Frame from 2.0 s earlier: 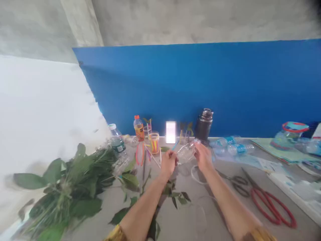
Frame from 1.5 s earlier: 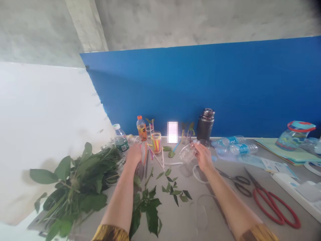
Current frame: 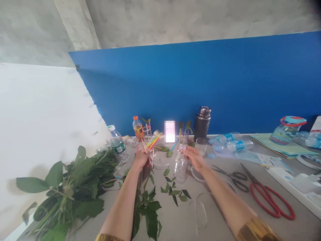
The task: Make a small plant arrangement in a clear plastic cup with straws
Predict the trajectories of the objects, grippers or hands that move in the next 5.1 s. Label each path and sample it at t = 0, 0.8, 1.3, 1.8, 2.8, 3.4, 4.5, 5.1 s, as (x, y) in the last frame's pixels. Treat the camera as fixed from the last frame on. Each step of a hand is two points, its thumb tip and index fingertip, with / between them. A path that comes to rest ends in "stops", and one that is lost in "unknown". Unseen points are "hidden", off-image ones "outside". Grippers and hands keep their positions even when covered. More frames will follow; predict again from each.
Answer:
clear plastic cup: (181, 164) (166, 155) hidden hidden hidden hidden hidden (169, 140)
small cup of colorful straw pieces: (154, 141) (155, 141) (163, 136) (157, 136) (157, 135) (157, 136) (155, 136) (157, 133)
pale pink straw: (144, 147) (143, 148) (142, 148) (139, 141) (143, 142) (143, 143) (143, 143) (149, 137)
left hand: (152, 150)/(153, 155) (150, 156)/(152, 155) (143, 154)/(143, 155) (146, 147)/(148, 148) (149, 147)/(151, 149) (150, 147)/(150, 150) (149, 146)/(150, 150) (154, 146)/(156, 142)
right hand: (183, 149)/(179, 150) (162, 134)/(165, 138) (170, 126)/(172, 132) (159, 131)/(162, 134) (154, 133)/(155, 133) (154, 131)/(161, 134) (151, 131)/(155, 132) (168, 123)/(169, 131)

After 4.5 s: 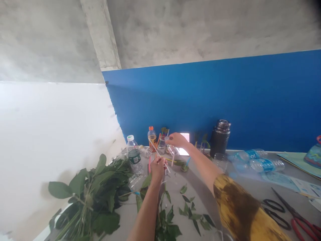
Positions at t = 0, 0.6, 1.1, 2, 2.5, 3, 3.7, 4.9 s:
clear plastic cup: hidden (187, 153) (190, 164) stops
pale pink straw: (159, 153) (166, 148) (176, 145) (181, 147) (183, 148) (186, 148) stops
left hand: (165, 158)/(166, 161) (171, 158)/(172, 154) (180, 160)/(178, 159) (183, 162)/(181, 162) (184, 163)/(181, 163) (183, 160)/(181, 163) stops
right hand: (166, 142)/(170, 143) (187, 135)/(186, 143) (188, 148)/(190, 156) (186, 151)/(188, 157) (187, 152)/(187, 157) (188, 149)/(187, 155) stops

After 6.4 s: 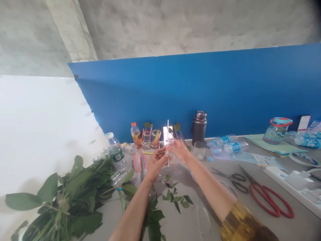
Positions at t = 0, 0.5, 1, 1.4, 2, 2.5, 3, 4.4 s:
pale pink straw: (168, 141) (170, 138) (163, 144) (161, 139) (166, 139) (172, 137) (176, 136) (175, 135)
left hand: (168, 154)/(166, 150) (170, 156)/(167, 151) (171, 159)/(166, 154) (171, 158)/(168, 154) (171, 155)/(167, 155) (171, 157)/(169, 157) (172, 157)/(172, 156) (171, 156)/(168, 154)
right hand: (164, 147)/(166, 144) (165, 145)/(167, 141) (167, 144)/(167, 142) (167, 143)/(168, 142) (169, 141)/(169, 140) (168, 143)/(169, 141) (169, 144)/(171, 138) (172, 140)/(170, 135)

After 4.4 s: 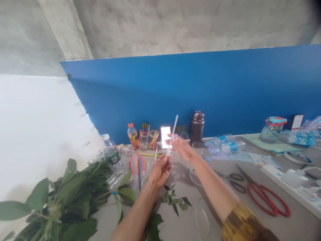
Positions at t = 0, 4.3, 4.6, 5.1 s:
clear plastic cup: (173, 149) (166, 150) stops
left hand: (169, 157)/(165, 156) (161, 154)/(159, 155) stops
right hand: (169, 141)/(167, 136) (174, 134)/(172, 138) (188, 152)/(190, 156) (237, 176)/(235, 179)

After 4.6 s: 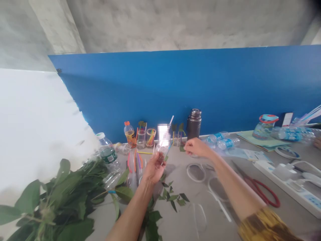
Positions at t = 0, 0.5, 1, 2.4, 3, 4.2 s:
clear plastic cup: (162, 149) (163, 149) (163, 148) (163, 146) (164, 145) (170, 148)
pale pink straw: (167, 132) (169, 133) (168, 133) (166, 133) (168, 134) (176, 140)
black-handled scissors: (227, 175) (225, 174) (226, 171) (178, 160) (178, 161) (184, 158)
left hand: (159, 152)/(157, 153) (161, 152)/(158, 153) (160, 152)/(158, 154) (161, 154)/(159, 155) (162, 154)/(161, 156) (167, 157)/(165, 158)
right hand: (185, 149)/(188, 153) (232, 172)/(230, 175) (231, 173)/(232, 176) (175, 164)/(180, 163) (176, 166)/(179, 170) (179, 161)/(186, 165)

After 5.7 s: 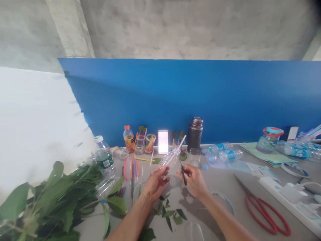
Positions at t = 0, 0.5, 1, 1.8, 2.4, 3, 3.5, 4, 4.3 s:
clear plastic cup: (170, 159) (170, 159) (176, 168) (155, 153) (175, 164) (177, 165) (177, 167) (174, 166) (171, 162)
pale pink straw: (175, 152) (171, 158) (179, 166) (154, 153) (177, 164) (178, 168) (178, 168) (175, 166) (171, 162)
black-handled scissors: (183, 171) (187, 168) (197, 164) (184, 173) (178, 178) (178, 180) (178, 181) (177, 183) (178, 179)
left hand: (167, 167)/(164, 168) (165, 167)/(163, 168) (169, 171)/(167, 173) (152, 158)/(150, 160) (171, 170)/(167, 172) (175, 173)/(172, 176) (175, 173)/(172, 175) (173, 171)/(170, 173) (168, 168)/(166, 169)
right hand: (177, 172)/(187, 178) (181, 168)/(183, 172) (188, 165)/(188, 160) unknown

